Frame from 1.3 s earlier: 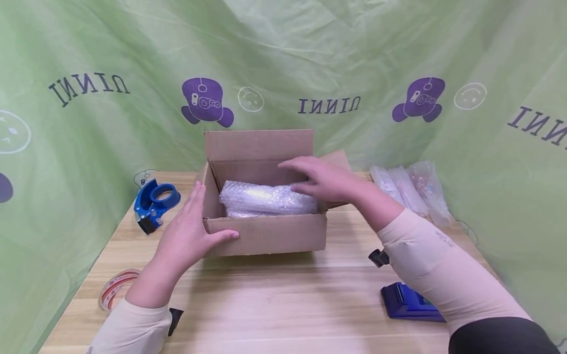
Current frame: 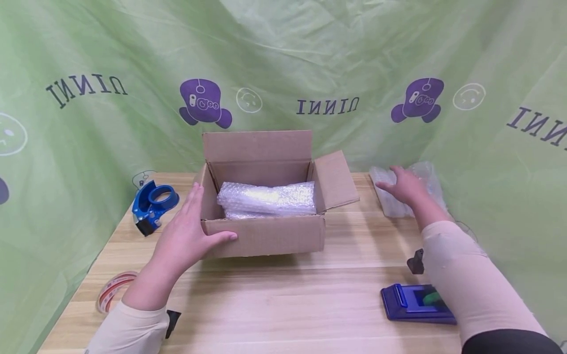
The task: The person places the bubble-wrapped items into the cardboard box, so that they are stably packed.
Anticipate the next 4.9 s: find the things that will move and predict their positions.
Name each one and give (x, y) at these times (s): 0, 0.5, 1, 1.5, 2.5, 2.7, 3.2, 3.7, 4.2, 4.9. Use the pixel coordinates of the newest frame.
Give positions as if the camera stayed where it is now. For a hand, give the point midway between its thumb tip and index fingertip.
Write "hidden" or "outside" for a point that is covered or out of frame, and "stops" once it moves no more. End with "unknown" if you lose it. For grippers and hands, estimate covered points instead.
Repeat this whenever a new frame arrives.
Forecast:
small bubble-wrapped packet: (387, 192) (386, 189) (386, 189) (385, 189) (381, 193) (380, 188) (373, 152) (329, 122) (270, 161) (266, 173)
right hand: (385, 174) (384, 196) (388, 194) (389, 194) (386, 199) (385, 191) (383, 157) (348, 136) (290, 169) (284, 182)

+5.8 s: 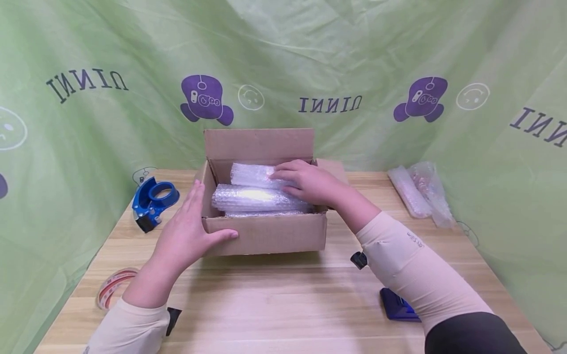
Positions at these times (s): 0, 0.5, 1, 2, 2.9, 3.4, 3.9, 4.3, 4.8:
long bubble-wrapped roll: (408, 192) (408, 192) (408, 192) (408, 192) (406, 187) (408, 189) (405, 192) (401, 163) (385, 128)
right hand: (276, 184) (277, 181) (286, 178) (301, 163) (407, 188) (407, 201) (409, 194) (405, 167) (393, 140)

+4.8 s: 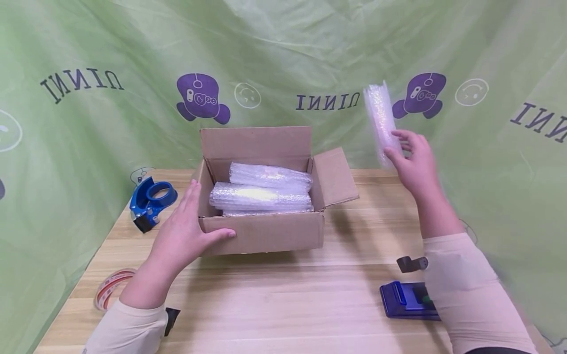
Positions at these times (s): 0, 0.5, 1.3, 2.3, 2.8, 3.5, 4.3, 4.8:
long bubble-wrapped roll: (383, 125) (320, 130) (261, 204) (263, 203) stops
right hand: (391, 137) (338, 147) (284, 206) (284, 199) (354, 131) (428, 157) (440, 200) (449, 200)

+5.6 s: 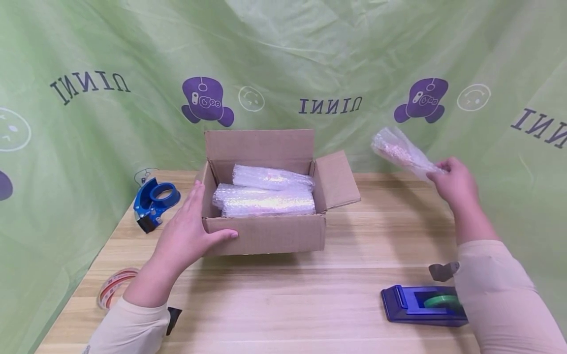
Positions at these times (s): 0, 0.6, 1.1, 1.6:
tapered bubble-wrapped pink item: (405, 155) (360, 127) (291, 159) (267, 177)
right hand: (434, 169) (399, 146) (339, 163) (307, 178)

